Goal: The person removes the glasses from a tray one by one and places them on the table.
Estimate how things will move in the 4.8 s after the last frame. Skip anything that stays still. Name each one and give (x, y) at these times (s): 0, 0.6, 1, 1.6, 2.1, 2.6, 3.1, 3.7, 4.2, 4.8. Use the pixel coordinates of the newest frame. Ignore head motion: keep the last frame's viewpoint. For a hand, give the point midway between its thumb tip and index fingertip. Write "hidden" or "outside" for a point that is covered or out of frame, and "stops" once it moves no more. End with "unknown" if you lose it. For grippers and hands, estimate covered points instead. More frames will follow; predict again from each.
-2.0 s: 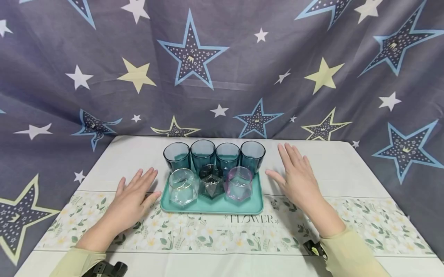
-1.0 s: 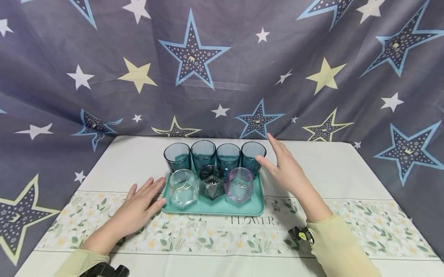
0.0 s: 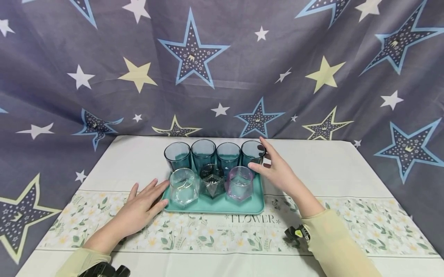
tall blue glass: (253, 156) (252, 156) (252, 157) (252, 156) (253, 156) (257, 154) (267, 150) (275, 150) stops
right hand: (251, 148) (249, 150) (249, 150) (248, 151) (249, 151) (254, 148) (266, 142) (275, 141) stops

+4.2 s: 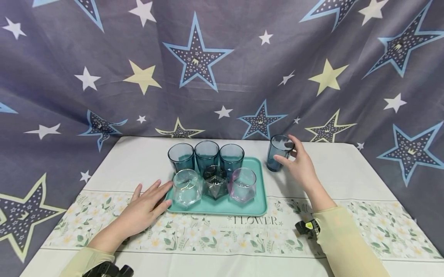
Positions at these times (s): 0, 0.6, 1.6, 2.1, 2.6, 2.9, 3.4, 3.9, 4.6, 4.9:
right hand: (278, 144) (277, 144) (262, 128) (241, 132) (228, 144) (225, 148) (225, 150) stops

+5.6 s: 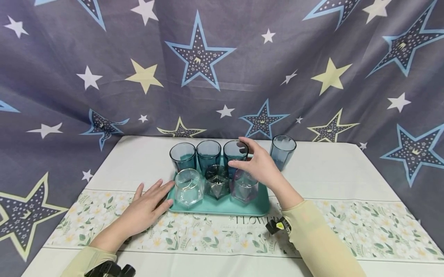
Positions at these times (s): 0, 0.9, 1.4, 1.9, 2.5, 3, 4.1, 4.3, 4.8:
tall blue glass: (236, 157) (259, 147) (274, 153) (290, 161) (302, 162) (306, 158) (301, 155) stops
right hand: (229, 148) (255, 137) (271, 142) (287, 150) (302, 150) (307, 145) (301, 144) stops

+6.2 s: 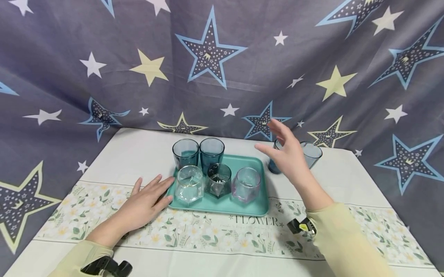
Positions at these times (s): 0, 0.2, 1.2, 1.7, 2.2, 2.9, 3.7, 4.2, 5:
tall blue glass: (212, 154) (212, 154) (212, 154) (212, 154) (212, 154) (213, 154) (220, 145) (237, 138) (281, 147)
right hand: (258, 131) (245, 131) (209, 141) (208, 144) (207, 145) (208, 145) (215, 135) (234, 127) (278, 134)

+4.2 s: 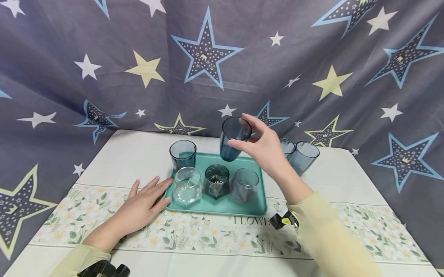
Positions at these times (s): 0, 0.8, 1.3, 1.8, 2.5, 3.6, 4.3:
tall blue glass: (234, 138) (278, 147) (302, 155) (317, 165) (329, 166) (325, 163) (324, 163)
right hand: (231, 127) (275, 133) (301, 143) (317, 153) (329, 154) (326, 150) (326, 149)

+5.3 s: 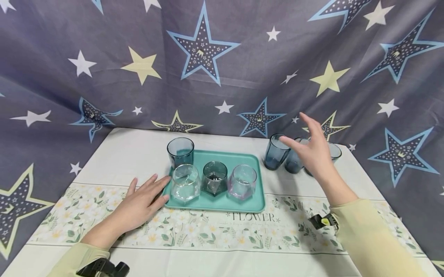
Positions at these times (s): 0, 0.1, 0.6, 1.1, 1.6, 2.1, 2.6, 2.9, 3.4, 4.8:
right hand: (286, 125) (278, 124) (242, 126) (214, 131) (195, 136) (184, 140) (179, 144) (178, 146) (178, 147) (182, 142)

